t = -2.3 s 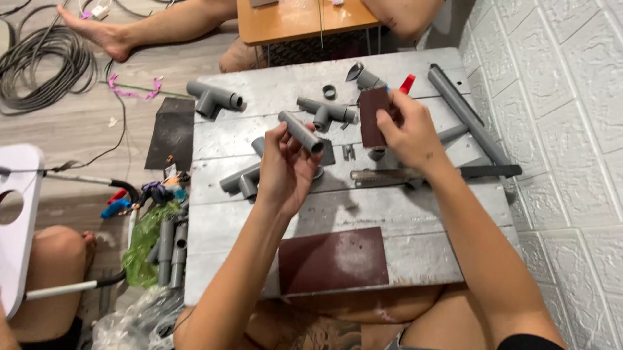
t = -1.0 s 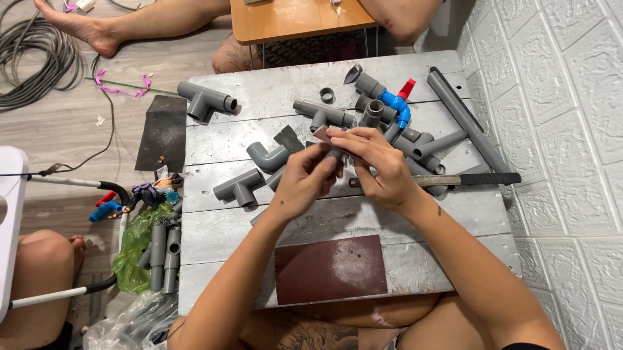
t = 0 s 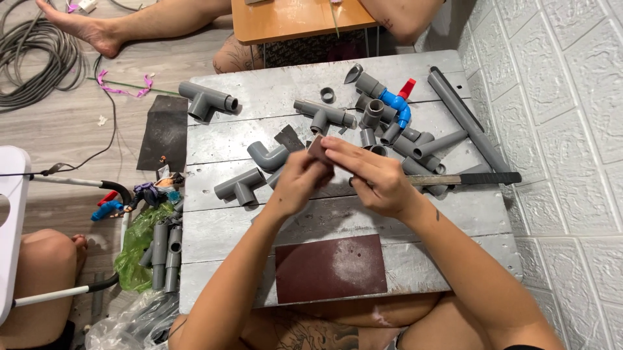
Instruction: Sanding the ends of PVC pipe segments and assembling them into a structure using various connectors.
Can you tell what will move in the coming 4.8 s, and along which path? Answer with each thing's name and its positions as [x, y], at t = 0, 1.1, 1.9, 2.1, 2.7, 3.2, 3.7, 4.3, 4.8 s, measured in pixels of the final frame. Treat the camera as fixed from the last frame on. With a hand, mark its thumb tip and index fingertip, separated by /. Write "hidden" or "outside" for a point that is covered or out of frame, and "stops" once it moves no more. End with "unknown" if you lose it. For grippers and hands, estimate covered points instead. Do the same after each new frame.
short gray PVC pipe: [321, 167] [324, 146] [338, 163] [333, 162] [322, 176] [328, 176] [332, 175] [323, 156] [325, 145]
small folded maroon sandpaper: [322, 151] [342, 129] [328, 137] [322, 136] [325, 139] [329, 145] [335, 145] [347, 136] [354, 132]
left hand: [330, 161]/[332, 177] [329, 149]/[334, 126] [338, 160]/[346, 166] [335, 160]/[339, 160] [334, 151]/[340, 158] [334, 152]/[340, 162] [331, 163]/[339, 157] [326, 154]/[329, 141] [330, 152]/[314, 140]
right hand: [357, 165]/[325, 150] [358, 145]/[343, 123] [352, 155]/[329, 136] [343, 157]/[323, 137] [317, 194]/[313, 149] [322, 190]/[316, 152] [325, 188]/[321, 152] [362, 144]/[343, 120] [363, 143]/[346, 114]

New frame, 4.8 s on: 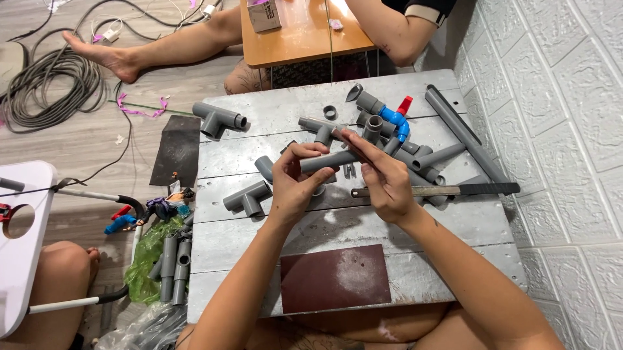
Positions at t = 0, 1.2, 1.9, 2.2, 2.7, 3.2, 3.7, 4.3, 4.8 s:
short gray PVC pipe: [328, 161] [328, 176] [337, 177] [334, 179] [328, 177] [322, 176] [327, 179] [329, 181] [319, 167]
small folded maroon sandpaper: [354, 149] [341, 148] [332, 163] [330, 163] [335, 161] [334, 158] [333, 166] [328, 166] [353, 143]
left hand: [332, 168]/[318, 157] [329, 172]/[343, 168] [335, 173]/[348, 182] [341, 178]/[348, 188] [333, 171]/[337, 184] [321, 163]/[329, 179] [337, 178]/[337, 193] [341, 180]/[341, 197] [322, 166]/[334, 172]
right hand: [363, 159]/[346, 132] [368, 157]/[351, 153] [359, 165]/[338, 161] [352, 169]/[333, 162] [357, 171]/[336, 159] [359, 168]/[338, 156] [351, 172]/[331, 162] [351, 174]/[331, 163] [361, 155]/[355, 126]

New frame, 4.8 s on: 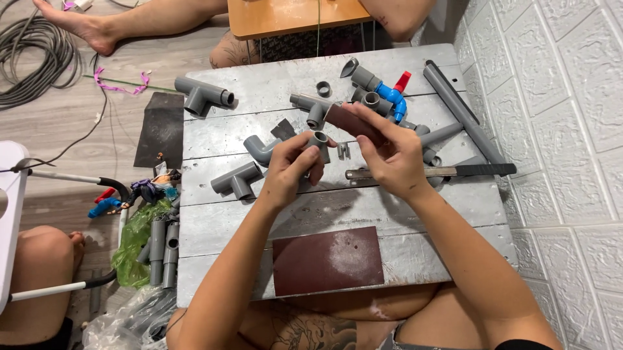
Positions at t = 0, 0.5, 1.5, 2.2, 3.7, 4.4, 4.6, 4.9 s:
short gray PVC pipe: [314, 148] [327, 154] [322, 148] [323, 146] [325, 152] [332, 158] [321, 150] [330, 158]
small folded maroon sandpaper: [350, 122] [331, 138] [331, 138] [329, 136] [328, 127] stops
left hand: [317, 147]/[330, 154] [332, 151]/[333, 170] [330, 145]/[326, 167] [324, 143]/[321, 168] [340, 152]/[339, 146] [346, 158]/[344, 153] [338, 150]/[338, 145] [342, 158]/[340, 154]
right hand: [359, 136]/[353, 104] [351, 145]/[332, 135] [353, 148]/[331, 132] [356, 151]/[329, 131] [347, 150]/[327, 120] [351, 152]/[326, 120] stops

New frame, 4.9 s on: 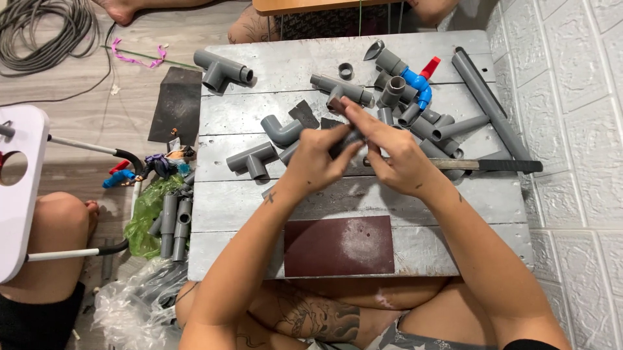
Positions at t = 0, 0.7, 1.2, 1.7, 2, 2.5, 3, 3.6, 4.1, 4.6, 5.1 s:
short gray PVC pipe: [346, 143] [338, 131] [332, 128] [337, 129] [337, 130] [339, 134] [341, 143] [330, 190] [351, 218] stops
small folded maroon sandpaper: [346, 114] [352, 113] [343, 108] [346, 105] [362, 118] [354, 116] [349, 124] [361, 146] stops
left hand: [359, 144]/[357, 140] [354, 135]/[352, 128] [345, 128]/[346, 116] [351, 127]/[350, 121] [351, 127]/[349, 104] [357, 137]/[359, 114] [356, 147]/[353, 139] [327, 171]/[324, 169] [311, 201]/[288, 151] [399, 250]/[423, 229] [325, 220]/[331, 204]
right hand: [369, 140]/[346, 105] [370, 138]/[351, 102] [368, 137]/[345, 101] [366, 132]/[347, 101] [370, 125]/[359, 105] [365, 127]/[349, 94] [368, 133]/[342, 111] [347, 195]/[351, 193] [436, 227]/[362, 189] [465, 271]/[379, 234] [567, 271]/[605, 214]

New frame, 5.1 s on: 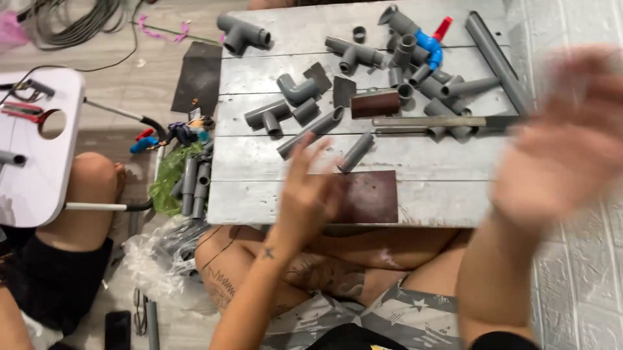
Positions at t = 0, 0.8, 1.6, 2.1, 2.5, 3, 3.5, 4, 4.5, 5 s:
short gray PVC pipe: [356, 153] [374, 66] [372, 86] [365, 84] [343, 65] [342, 82] [345, 81] [351, 92] stops
small folded maroon sandpaper: [375, 104] [375, 104] [375, 104] [375, 104] [363, 105] [379, 66] [365, 72] [366, 75] [364, 73] [356, 71]
gray PVC pipe with slanted cut end: [311, 133] [331, 81] [338, 78] [327, 84] [313, 91] stops
left hand: [336, 177]/[342, 158] [328, 112]/[317, 112] [333, 107]/[329, 94] [357, 106]/[364, 74] [344, 80]/[347, 54] [332, 100]/[350, 79] [344, 88]/[357, 87] [353, 98]/[361, 104] [354, 98]/[355, 94] [358, 95]/[361, 99]
right hand: [556, 181]/[589, 112] [363, 88]/[369, 69] [365, 104]/[380, 62] [373, 93]/[382, 77] [364, 114]/[362, 99] [377, 71]/[385, 73] [376, 89]/[359, 62] [374, 88]/[356, 72] [369, 88]/[370, 75] [375, 93]/[358, 65]

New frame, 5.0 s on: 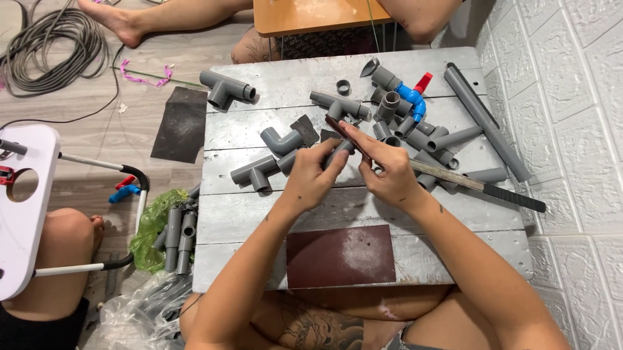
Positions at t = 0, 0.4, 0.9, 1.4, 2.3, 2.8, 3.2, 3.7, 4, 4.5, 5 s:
short gray PVC pipe: [338, 153] [308, 133] [326, 146] [317, 198] [320, 238] [343, 265] [338, 276] [316, 282] [326, 293] [320, 288] [320, 291]
small folded maroon sandpaper: [344, 133] [346, 130] [354, 140] [324, 172] [331, 217] [343, 232] [341, 244] [331, 261] stops
left hand: [347, 153]/[350, 155] [306, 127]/[315, 118] [337, 150]/[335, 127] [329, 196]/[331, 189] [332, 243]/[336, 225] [356, 269]/[354, 260] [354, 282]/[348, 271] [333, 282]/[332, 266] [343, 298]/[342, 289] [336, 289]/[336, 279] [337, 290]/[335, 284]
right hand: [363, 150]/[345, 127] [365, 147]/[349, 118] [357, 150]/[347, 119] [344, 207]/[329, 171] [349, 251]/[342, 222] [360, 259]/[348, 231] [359, 271]/[348, 243] [352, 295]/[338, 263] [353, 291]/[337, 261] [349, 289]/[336, 258] [351, 292]/[339, 262]

